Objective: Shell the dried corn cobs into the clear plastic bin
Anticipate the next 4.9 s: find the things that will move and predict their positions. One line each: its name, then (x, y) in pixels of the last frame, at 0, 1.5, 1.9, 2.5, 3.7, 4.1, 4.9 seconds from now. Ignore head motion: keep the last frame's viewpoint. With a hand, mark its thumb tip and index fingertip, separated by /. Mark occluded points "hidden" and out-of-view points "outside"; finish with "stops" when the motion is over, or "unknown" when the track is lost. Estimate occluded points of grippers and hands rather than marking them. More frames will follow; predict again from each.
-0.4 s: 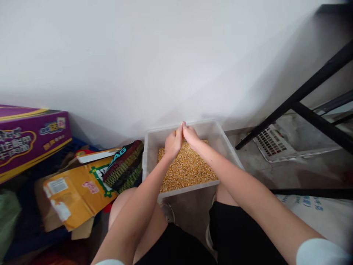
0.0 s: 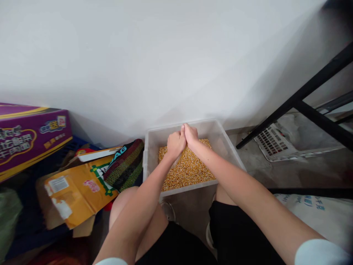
partly shelled corn cob: (179, 153) (182, 157) (184, 149) (189, 152) hidden (188, 140) (186, 142)
left hand: (184, 129)/(184, 139) (189, 134)/(186, 141) (187, 130)/(186, 134) (194, 136)/(193, 139) (192, 130)/(190, 133) (184, 131)/(187, 128) (195, 137)/(189, 137)
right hand: (184, 126)/(185, 131) (184, 131)/(187, 132) (185, 125)/(188, 126) (186, 128)/(190, 128) (187, 125)/(187, 125) (193, 121)/(196, 122) (188, 128)/(190, 128)

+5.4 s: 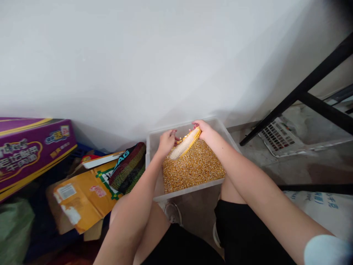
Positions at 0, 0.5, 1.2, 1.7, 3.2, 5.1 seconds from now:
partly shelled corn cob: (185, 144) (183, 131) (183, 147) (182, 143) (178, 145) (178, 149)
left hand: (176, 130)/(178, 130) (173, 128)/(171, 125) (178, 130)/(172, 130) (180, 128)/(175, 127) (173, 130)/(168, 130) (176, 132)/(170, 129)
right hand: (192, 124)/(197, 124) (198, 120)/(200, 123) (182, 136)/(185, 148) (184, 135)/(181, 142) (180, 141)/(180, 148) (176, 137)/(179, 149)

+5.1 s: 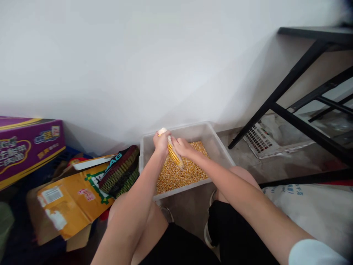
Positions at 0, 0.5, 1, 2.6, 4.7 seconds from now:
partly shelled corn cob: (172, 149) (166, 144) (177, 141) (170, 139) (168, 142)
left hand: (170, 133)/(165, 131) (165, 129)/(157, 129) (171, 123)/(168, 126) (165, 127)/(162, 130) (153, 128)/(153, 133)
right hand: (171, 138)/(172, 149) (240, 110)/(229, 122) (173, 134)/(173, 146) (167, 141)/(173, 150) unknown

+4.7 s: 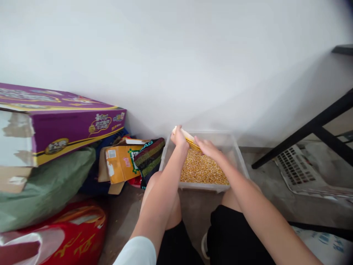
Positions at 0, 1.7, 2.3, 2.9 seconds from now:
partly shelled corn cob: (189, 139) hidden (201, 154) (200, 150)

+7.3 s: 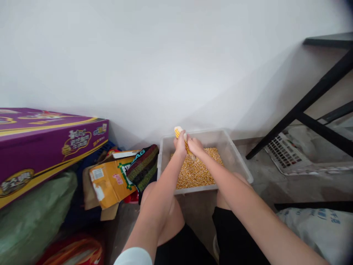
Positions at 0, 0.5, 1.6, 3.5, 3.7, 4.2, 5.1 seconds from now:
left hand: (186, 131)/(184, 134) (183, 129)/(182, 133) (184, 129)/(184, 130) (181, 127)/(183, 129) (187, 128)/(190, 130) unknown
right hand: (187, 135)/(187, 145) (200, 127)/(196, 139) (189, 133)/(186, 140) (188, 132)/(187, 145) (189, 130)/(189, 141) (192, 129)/(189, 139) (189, 138)/(187, 144)

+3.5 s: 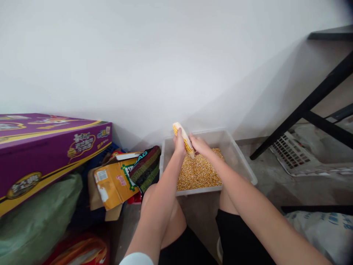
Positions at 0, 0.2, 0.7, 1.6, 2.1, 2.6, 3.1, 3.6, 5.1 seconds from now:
partly shelled corn cob: (185, 141) (189, 142) (189, 145) (188, 148) (182, 142) (184, 144) (181, 141) (182, 145) (189, 141)

